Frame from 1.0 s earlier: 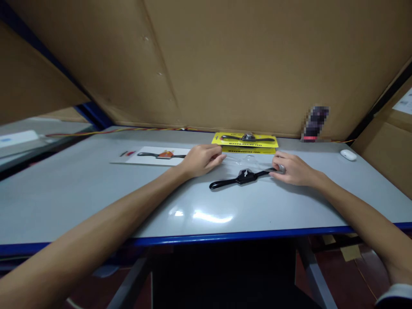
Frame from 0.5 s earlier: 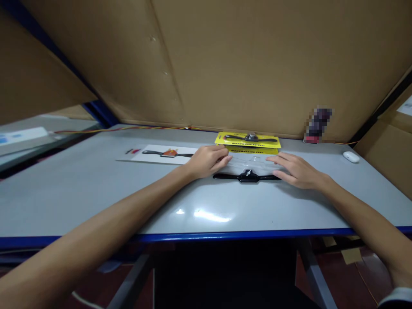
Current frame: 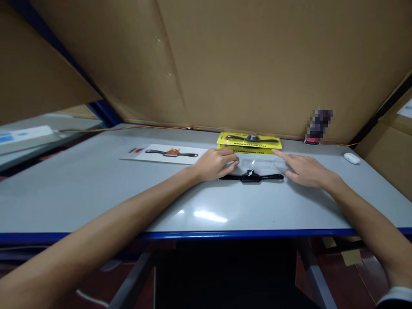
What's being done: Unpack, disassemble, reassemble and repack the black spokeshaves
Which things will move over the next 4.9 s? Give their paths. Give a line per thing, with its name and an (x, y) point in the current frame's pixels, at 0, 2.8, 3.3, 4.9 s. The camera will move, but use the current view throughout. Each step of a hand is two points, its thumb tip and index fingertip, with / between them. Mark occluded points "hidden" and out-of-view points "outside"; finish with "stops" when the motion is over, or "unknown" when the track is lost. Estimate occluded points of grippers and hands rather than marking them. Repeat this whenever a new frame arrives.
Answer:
black spokeshave: (253, 138) (249, 138) (263, 156) (257, 160)
yellow backing card: (250, 141) (248, 141) (253, 152) (254, 157)
clear plastic blister cover: (256, 165) (316, 170) stops
clear plastic blister cover: (253, 137) (248, 138) (262, 155) (257, 158)
left hand: (236, 162)/(235, 164) (217, 144)/(226, 134) (227, 149)/(242, 145) (229, 152)/(233, 146)

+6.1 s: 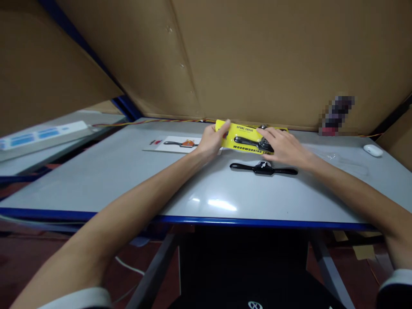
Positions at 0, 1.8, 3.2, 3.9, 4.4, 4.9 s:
yellow backing card: (252, 139) (174, 145) stops
yellow backing card: hidden (262, 140) (256, 134) stops
clear plastic blister cover: (263, 143) (326, 157) stops
left hand: (233, 120)/(232, 130) (239, 139)/(240, 135) (228, 126)/(226, 119) (226, 122)/(226, 115) (227, 123)/(223, 119) (230, 121)/(229, 122)
right hand: (263, 155)/(257, 132) (334, 136)/(337, 140) (339, 123)/(349, 109) (335, 126)/(341, 107) (341, 116)/(342, 119) (342, 117)/(337, 123)

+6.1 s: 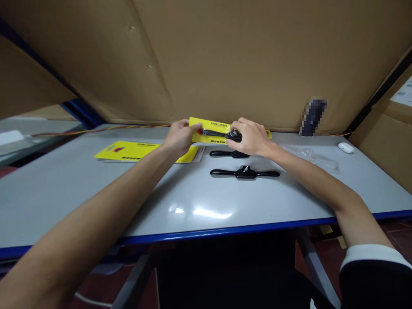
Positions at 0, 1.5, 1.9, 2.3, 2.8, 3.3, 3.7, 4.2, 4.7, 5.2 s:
black spokeshave: (234, 135) (241, 147) stops
yellow backing card: (224, 132) hidden (141, 146) stops
clear plastic blister cover: (234, 134) (239, 114) (302, 150) (301, 154) (311, 147) stops
right hand: (230, 142)/(229, 132) (249, 125)/(248, 114) (312, 150)/(309, 142) (312, 158)/(305, 151) (302, 138)/(302, 141) (315, 128)/(321, 137) (312, 127)/(317, 134) (325, 120)/(327, 117) (317, 128)/(321, 111) (315, 128)/(320, 110)

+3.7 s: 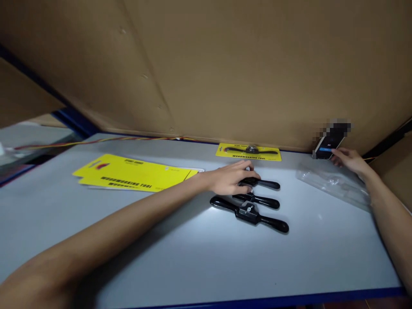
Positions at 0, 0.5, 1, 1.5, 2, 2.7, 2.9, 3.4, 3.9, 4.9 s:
black spokeshave: (252, 150) (252, 150) (252, 150) (252, 150) (252, 150) (252, 150) (254, 149) (248, 156) (250, 153) (225, 146)
yellow backing card: (248, 152) (248, 152) (248, 152) (248, 152) (248, 152) (248, 152) (252, 153) (241, 159) (240, 150) (196, 145)
clear plastic blister cover: (252, 149) (252, 149) (252, 149) (252, 149) (252, 149) (252, 149) (254, 149) (248, 155) (250, 152) (226, 145)
left hand: (249, 190)/(258, 181) (249, 158)/(249, 156) (236, 158)/(239, 147) (236, 158)/(239, 148) (236, 157)/(239, 149) (235, 149)/(239, 148) (235, 147)/(238, 149) (230, 156)/(234, 157) (218, 144)/(221, 141) (164, 128)/(165, 130)
right hand: (328, 148)/(332, 156) (344, 142)/(346, 138) (333, 150)/(339, 131) (331, 150)/(339, 130) (337, 140)/(337, 143) (350, 128)/(342, 138) (304, 139)/(306, 148) (244, 169)/(235, 145) (245, 162)/(240, 139) (233, 159)/(227, 140)

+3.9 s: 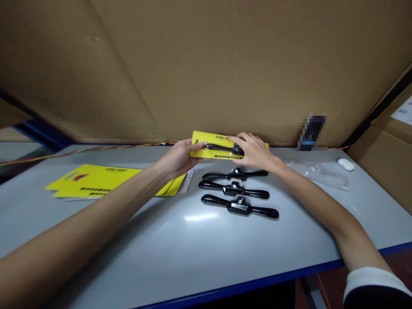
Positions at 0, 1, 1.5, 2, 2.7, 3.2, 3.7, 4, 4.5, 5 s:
black spokeshave: (237, 150) (212, 145) (243, 157) stops
yellow backing card: (227, 148) (183, 145) hidden hidden (109, 183) stops
clear plastic blister cover: (237, 149) (213, 144) (231, 140) (306, 163) (314, 174) stops
smartphone in white case: (312, 132) (312, 132) (312, 132) (312, 132) (312, 132) (321, 124) (248, 199) (230, 214) (227, 223) (229, 225)
left hand: (205, 145)/(208, 141) (147, 134)/(148, 136) unknown
right hand: (234, 161)/(227, 138) (221, 158)/(214, 141) (246, 156)/(239, 138) (312, 172)/(306, 155) (313, 137)/(313, 138) (321, 125)/(316, 119) (249, 215)/(244, 184) (248, 242)/(230, 197) (246, 211)/(220, 224) (243, 213)/(216, 222)

